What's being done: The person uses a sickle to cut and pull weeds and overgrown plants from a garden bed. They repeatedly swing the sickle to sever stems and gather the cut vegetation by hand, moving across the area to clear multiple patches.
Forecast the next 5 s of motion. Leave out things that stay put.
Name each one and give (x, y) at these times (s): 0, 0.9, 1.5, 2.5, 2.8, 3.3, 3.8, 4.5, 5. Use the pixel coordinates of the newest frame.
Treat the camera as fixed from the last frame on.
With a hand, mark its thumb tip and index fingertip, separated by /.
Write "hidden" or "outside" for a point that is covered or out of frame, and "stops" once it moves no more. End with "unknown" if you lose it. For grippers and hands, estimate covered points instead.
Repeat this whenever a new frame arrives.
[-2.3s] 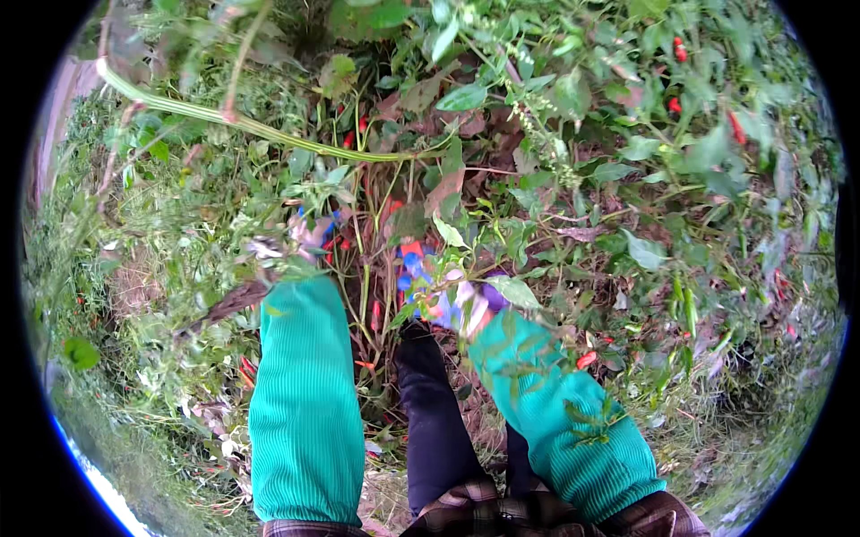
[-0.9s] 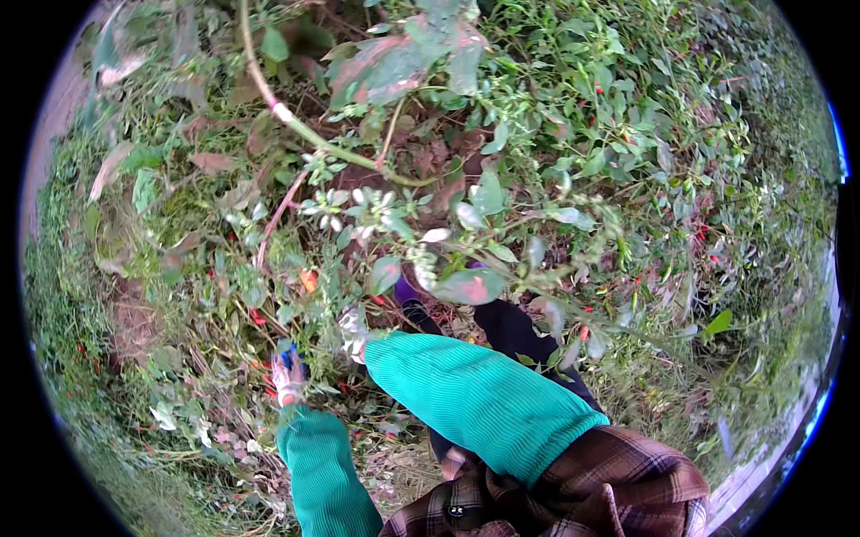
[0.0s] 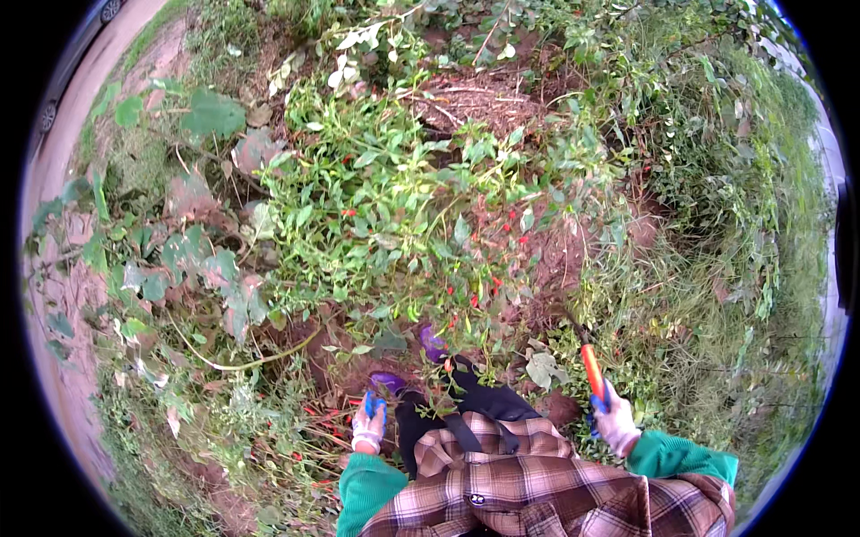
sickle with orange handle: (586, 346) (385, 148) (399, 233) (421, 338) (435, 343) (343, 326) (358, 348) (320, 311) (324, 314)
tall weed with thick green stalk: (228, 367) (228, 367) (228, 367) (228, 367) (228, 367) (228, 367) (228, 367) (228, 367) (217, 333)
left hand: (381, 405)/(373, 395) (395, 410)/(373, 400) (405, 352)/(387, 323) (367, 334)/(377, 303) (326, 357)/(323, 341) (282, 357)/(280, 330) (284, 364)/(274, 360) (256, 323)/(255, 295) (267, 322)/(268, 321)
right hand: (595, 404)/(602, 381) (431, 157)/(428, 146) (452, 266)/(452, 260) (430, 378)/(430, 376) (453, 384)/(453, 375) (365, 358)/(368, 359) (377, 377)/(378, 384) (340, 348)/(341, 345) (341, 340)/(344, 344)

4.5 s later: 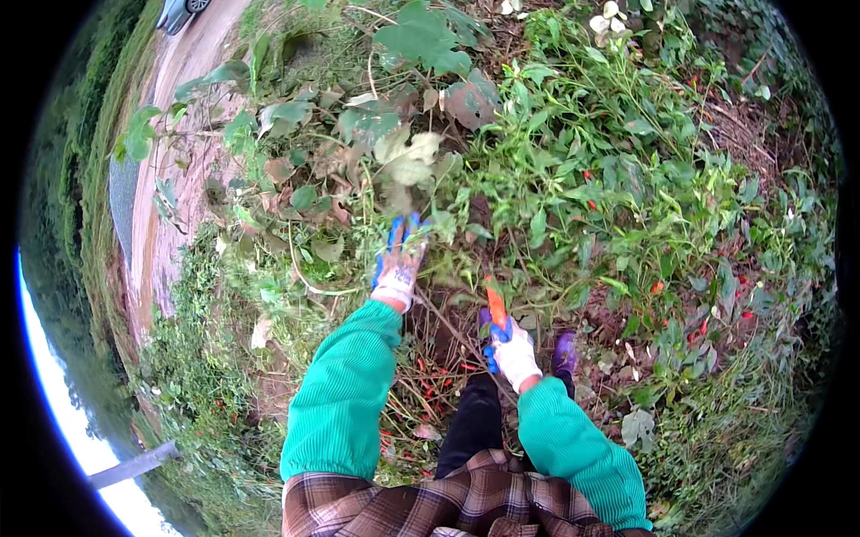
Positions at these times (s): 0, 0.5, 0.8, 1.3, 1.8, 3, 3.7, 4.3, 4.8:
sickle with orange handle: (490, 282) (493, 286) (539, 342) (520, 335) (583, 342) (654, 509) (634, 517) outside outside
tall weed with thick green stalk: (329, 291) (364, 272) (393, 292) (394, 279) (260, 207) (555, 295) (665, 362) hidden hidden
left hand: (408, 259)/(421, 230) (420, 261)/(421, 259) (458, 291)/(457, 287) (448, 295)/(445, 292) (217, 203)/(229, 193) (440, 305)/(448, 298) (609, 327)/(603, 318) (646, 292)/(640, 284) (698, 331)/(697, 318)
right hand: (493, 332)/(495, 328) (496, 321)/(498, 327) (537, 383)/(536, 388) (527, 380)/(526, 384) (581, 405)/(574, 401) (607, 530)/(607, 515) (611, 527)/(606, 523) outside outside

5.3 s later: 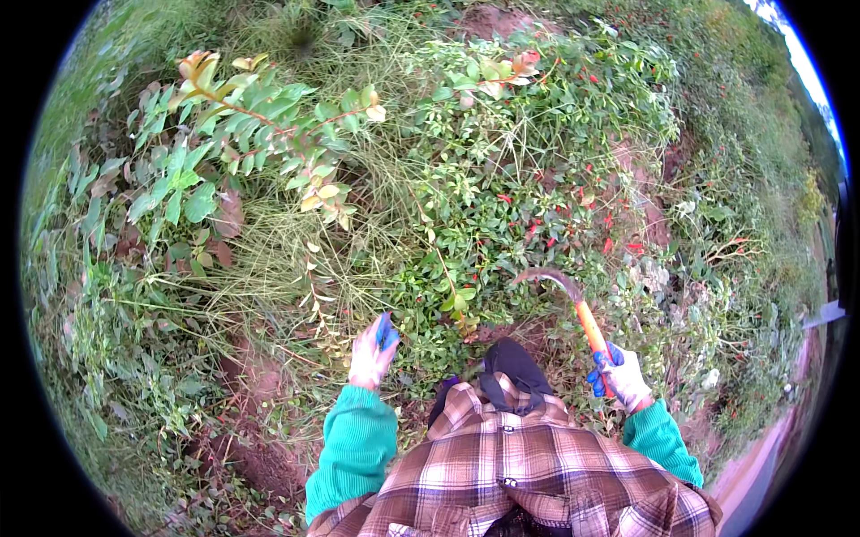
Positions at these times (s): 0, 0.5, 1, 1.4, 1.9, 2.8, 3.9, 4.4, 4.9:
sickle with orange handle: (580, 303) (481, 232) (443, 269) (443, 247) (467, 266) (414, 277) (533, 285) (509, 300) (491, 309)
bunch of low leafy weeds: (430, 315) (430, 315) (430, 315) (430, 315) (423, 290) (437, 345) (508, 344) (553, 351) (506, 357)
left hand: (397, 342)/(383, 317) (405, 346)/(393, 323) (383, 296)/(357, 301) (412, 317)/(386, 297) (442, 265)/(437, 264) (409, 334)/(399, 331) (550, 312)/(533, 317) (532, 336)/(512, 335) (337, 214)/(334, 207)
right hand: (596, 353)/(594, 355) (493, 268)/(500, 266) (466, 305)/(467, 305) (464, 262)/(468, 259) (492, 274)/(487, 262) (432, 278)/(441, 281) (574, 291)/(557, 269) (544, 305)/(536, 292) (520, 319)/(516, 306)

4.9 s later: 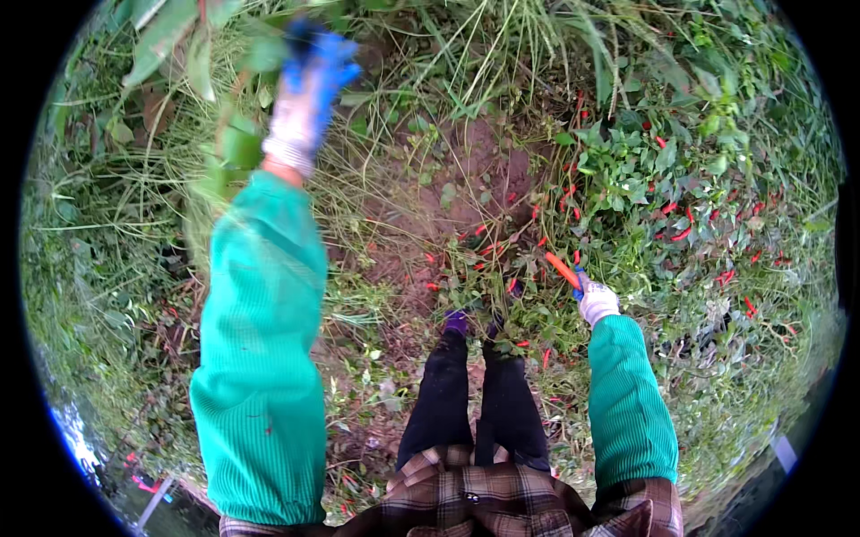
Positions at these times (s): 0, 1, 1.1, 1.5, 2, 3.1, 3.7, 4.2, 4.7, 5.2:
sickle with orange handle: (548, 255) (503, 203) (518, 152) (526, 92) outside hidden hidden outside outside outside
reddish leafy shrub branch: (202, 40) (130, 54) (148, 32) hidden (66, 132) hidden hidden hidden hidden hidden
bunch of long grass: (397, 1) (397, 1) (397, 1) (397, 1) (397, 1) outside outside outside outside outside
left hand: (329, 46)/(336, 31) (282, 92)/(253, 40) (342, 101)/(329, 38) outside (252, 43)/(252, 14) (301, 28)/(292, 32) (290, 37)/(296, 53) (225, 1)/(242, 9) outside (361, 6)/outside
right hand: (578, 291)/(580, 269) (520, 261)/(534, 240) (522, 223)/(540, 206) (523, 165)/(516, 172) outside unknown

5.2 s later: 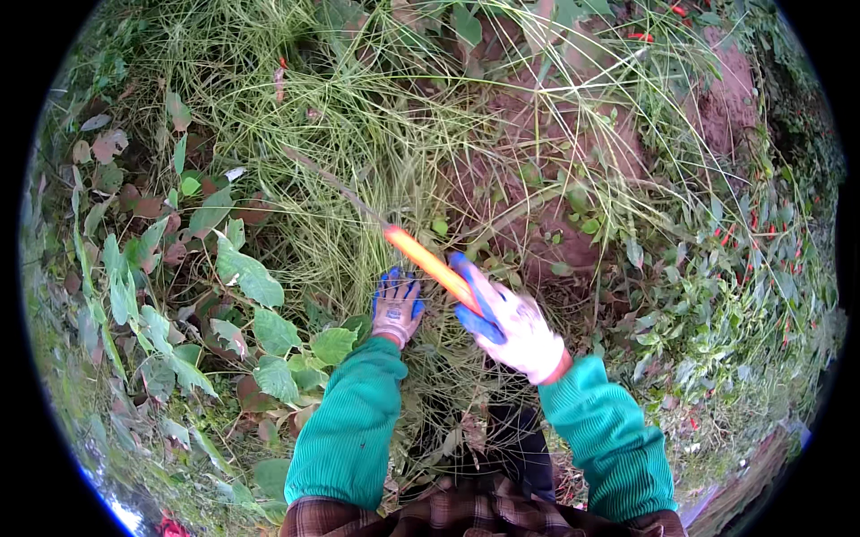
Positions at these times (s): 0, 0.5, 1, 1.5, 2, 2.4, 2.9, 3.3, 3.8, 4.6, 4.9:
sickle with orange handle: (391, 232) (427, 294) (463, 229) (486, 286) (538, 212) (445, 276) (446, 165) (516, 313) (494, 284) (525, 323) (499, 369)
bunch of long grass: (410, 268) (388, 263) (372, 226) (403, 280) (405, 274) (408, 206) (417, 202) (414, 278) (427, 329) (453, 335) (453, 335)
left hand: (421, 309)/(416, 282) (378, 197)/(302, 177) (374, 235)/(367, 243) (407, 300)/(406, 285) (410, 307)/(374, 272) (424, 188)/(370, 186) (427, 214)/(404, 214) (428, 288)/(408, 284) (420, 346)/(405, 328) (428, 328)/(407, 290) (492, 263)/(452, 226)
right hand: (471, 314)/(478, 256) (432, 364)/(435, 340) (475, 314)/(478, 277) (512, 326)/(513, 292) (522, 288)/(538, 266) (467, 344)/(467, 322) (491, 225)/(494, 200) (545, 360)/(547, 331) (530, 318)/(529, 293) (510, 391)/(530, 369) (491, 433)/(490, 422)

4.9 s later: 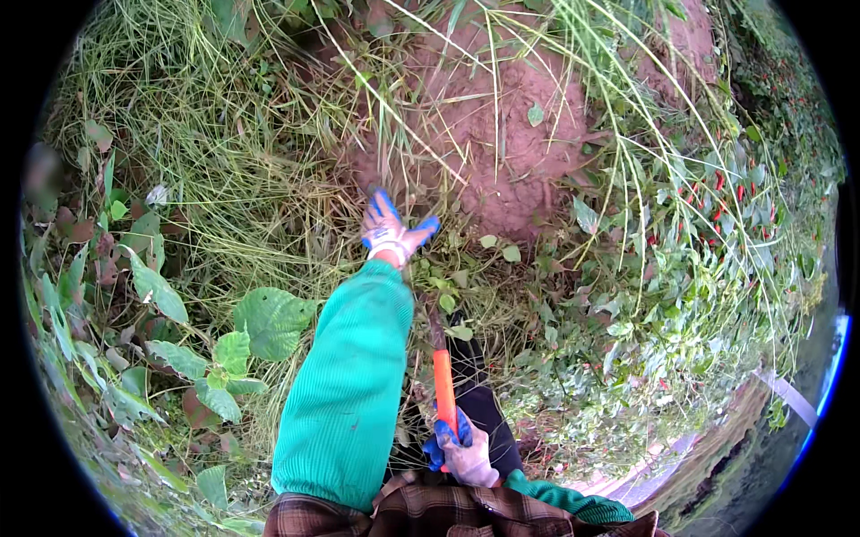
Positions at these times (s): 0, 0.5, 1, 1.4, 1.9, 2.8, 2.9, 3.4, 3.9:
sickle with orange handle: (441, 352) (430, 218) (493, 220) (366, 315) (484, 270) (444, 311) (441, 330) (446, 353) (496, 355)
bunch of long grass: (417, 289) (399, 238) (355, 346) (336, 354) (365, 340) (357, 310) (354, 311) (355, 317) (361, 308)
left hand: (424, 233)/(377, 196) (392, 253)/(383, 249) (330, 362)/(322, 346) (326, 356)/(301, 319) (333, 327)/(311, 311) (347, 346)/(346, 313) (345, 344)/(344, 312) (347, 343)/(348, 315) (356, 317)/(358, 285)
right hand: (440, 422)/(439, 408) (447, 284)/(457, 263) (472, 284)/(468, 276) (377, 375)/(377, 362) (455, 338)/(460, 327) (435, 372)/(445, 358) (432, 392)/(440, 378) (411, 397)/(434, 386) (455, 398)/(473, 388)

